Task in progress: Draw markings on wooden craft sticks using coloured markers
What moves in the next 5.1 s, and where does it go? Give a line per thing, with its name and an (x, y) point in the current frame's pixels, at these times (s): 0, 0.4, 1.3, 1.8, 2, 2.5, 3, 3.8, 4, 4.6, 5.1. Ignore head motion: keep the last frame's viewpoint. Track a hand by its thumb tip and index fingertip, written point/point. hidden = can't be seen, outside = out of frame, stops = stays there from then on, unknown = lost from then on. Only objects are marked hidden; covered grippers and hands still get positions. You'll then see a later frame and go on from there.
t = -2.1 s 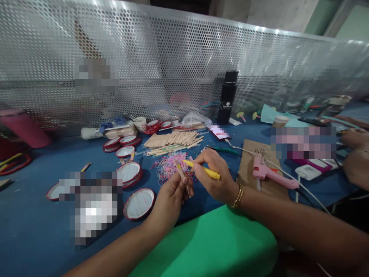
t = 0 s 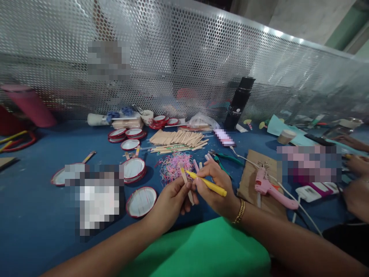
right hand: (199, 180)/(200, 181) (197, 180)/(197, 182) (196, 180)/(197, 182) (199, 176)/(200, 180) (197, 178)/(198, 180) (199, 176)/(199, 179) (196, 179)/(196, 180) (195, 181)/(196, 181) (197, 178)/(198, 180) (194, 179)/(195, 180) (195, 180)/(191, 178)

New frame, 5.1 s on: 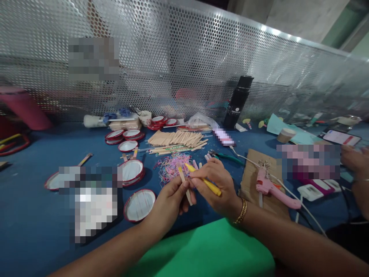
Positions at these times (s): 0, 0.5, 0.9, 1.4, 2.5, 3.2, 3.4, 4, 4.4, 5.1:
right hand: (195, 181)/(191, 180) (198, 180)/(198, 182) (198, 179)/(198, 183) (199, 178)/(199, 183) (197, 180)/(196, 184) (197, 179)/(197, 184) stops

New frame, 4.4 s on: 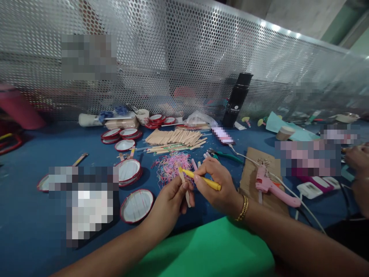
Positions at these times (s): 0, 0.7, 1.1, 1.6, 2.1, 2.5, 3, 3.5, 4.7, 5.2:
yellow marker: (202, 179) (203, 180) (202, 181) (202, 183) (203, 179) (205, 171) (208, 172) (206, 179) (209, 183) (211, 182)
right hand: (199, 176)/(199, 181) (198, 178)/(199, 183) (197, 179)/(194, 181) (197, 180)/(194, 181) (199, 177)/(198, 182) (197, 174)/(192, 167) (203, 171)/(195, 169) (201, 181)/(190, 174) (202, 181)/(205, 183) (203, 178)/(207, 183)

